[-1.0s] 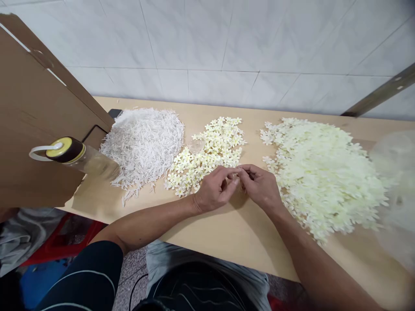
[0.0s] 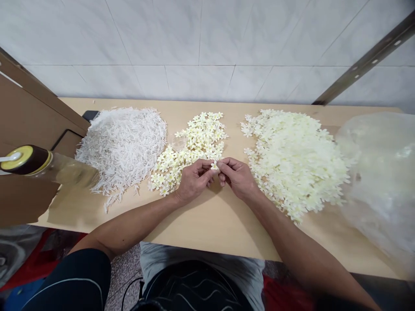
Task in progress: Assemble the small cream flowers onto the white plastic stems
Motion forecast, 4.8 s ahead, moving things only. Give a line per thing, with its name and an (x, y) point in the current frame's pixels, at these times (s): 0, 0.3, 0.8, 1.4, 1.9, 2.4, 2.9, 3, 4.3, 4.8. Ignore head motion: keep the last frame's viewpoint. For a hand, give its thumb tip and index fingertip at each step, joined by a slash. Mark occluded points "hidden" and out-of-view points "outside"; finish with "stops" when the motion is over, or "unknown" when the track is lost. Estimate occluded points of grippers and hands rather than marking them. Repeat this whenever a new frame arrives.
left hand: (217, 170)/(214, 164) (215, 165)/(213, 168) (216, 163)/(213, 170) (218, 164)/(216, 169) (213, 160)/(210, 167) (216, 163)/(213, 168) (217, 165)/(215, 172) (217, 165)/(214, 173) (218, 166)/(218, 176) (216, 164)/(215, 171)
right hand: (218, 162)/(217, 167) (217, 163)/(216, 167) (216, 170)/(214, 160) (217, 164)/(219, 168) (216, 170)/(216, 160) (214, 173)/(215, 159) (215, 171)/(217, 169) (216, 171)/(218, 171) (217, 171)/(215, 167) (214, 170)/(214, 165)

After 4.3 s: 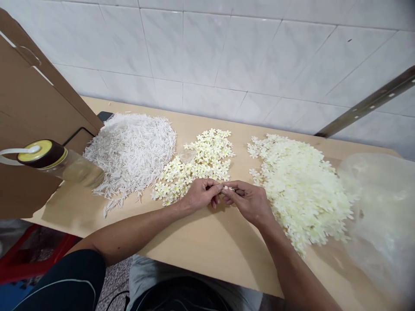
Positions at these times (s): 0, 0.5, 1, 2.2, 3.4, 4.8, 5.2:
left hand: (226, 185)/(224, 195) (223, 183)/(221, 189) (224, 193)/(228, 184) (223, 179)/(221, 184) (224, 183)/(217, 181) (225, 190)/(217, 200) (223, 190)/(218, 194)
right hand: (224, 189)/(221, 185) (221, 188)/(220, 182) (224, 183)/(221, 184) (222, 188)/(224, 179) (223, 189)/(221, 178) (188, 167)/(191, 157) (183, 166)/(188, 159)

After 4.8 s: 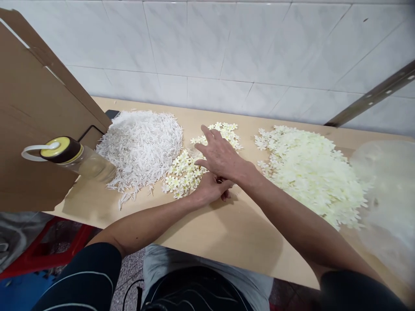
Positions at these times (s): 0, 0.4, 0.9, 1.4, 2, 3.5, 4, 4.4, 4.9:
left hand: (236, 182)/(228, 192) (234, 182)/(228, 186) (234, 170)/(227, 178) (235, 171)/(229, 177) (238, 178)/(232, 183) (235, 175)/(232, 181) stops
right hand: (198, 161)/(200, 151) (192, 160)/(197, 153) (224, 145)/(226, 147) (237, 176)/(231, 170) (237, 179)/(234, 179) (234, 178)/(233, 178) (238, 175)/(235, 181) (251, 170)/(249, 174) (246, 176)/(245, 172)

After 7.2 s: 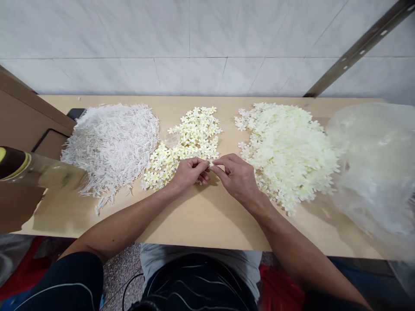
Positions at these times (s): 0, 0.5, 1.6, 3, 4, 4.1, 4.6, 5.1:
left hand: (212, 161)/(209, 169) (214, 162)/(212, 171) (213, 160)/(211, 170) (213, 163)/(211, 166) (217, 169)/(215, 171) (216, 166)/(214, 170) (214, 162)/(212, 172) (215, 162)/(213, 170)
right hand: (213, 166)/(212, 162) (215, 165)/(214, 168) (216, 162)/(214, 168) (227, 153)/(228, 160) (217, 164)/(215, 165) stops

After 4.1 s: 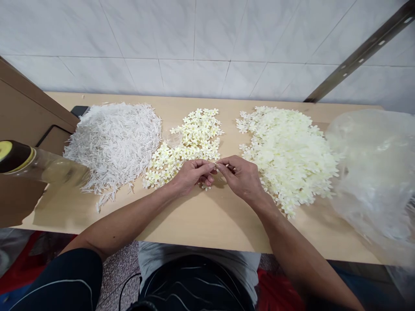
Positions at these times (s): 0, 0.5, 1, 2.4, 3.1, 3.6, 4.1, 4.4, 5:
right hand: (219, 164)/(217, 165) (218, 164)/(216, 168) (218, 163)/(216, 168) (221, 159)/(221, 168) (249, 151)/(248, 151) (217, 165)/(215, 166) (217, 163)/(216, 166) (219, 161)/(218, 168) (221, 158)/(222, 168)

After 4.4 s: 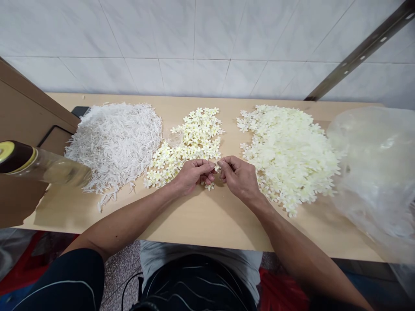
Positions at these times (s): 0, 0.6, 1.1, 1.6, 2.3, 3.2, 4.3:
right hand: (220, 161)/(219, 167) (222, 157)/(223, 167) (249, 153)/(245, 150) (217, 165)/(215, 166) (217, 162)/(215, 164) (214, 162)/(213, 166) (218, 160)/(218, 166)

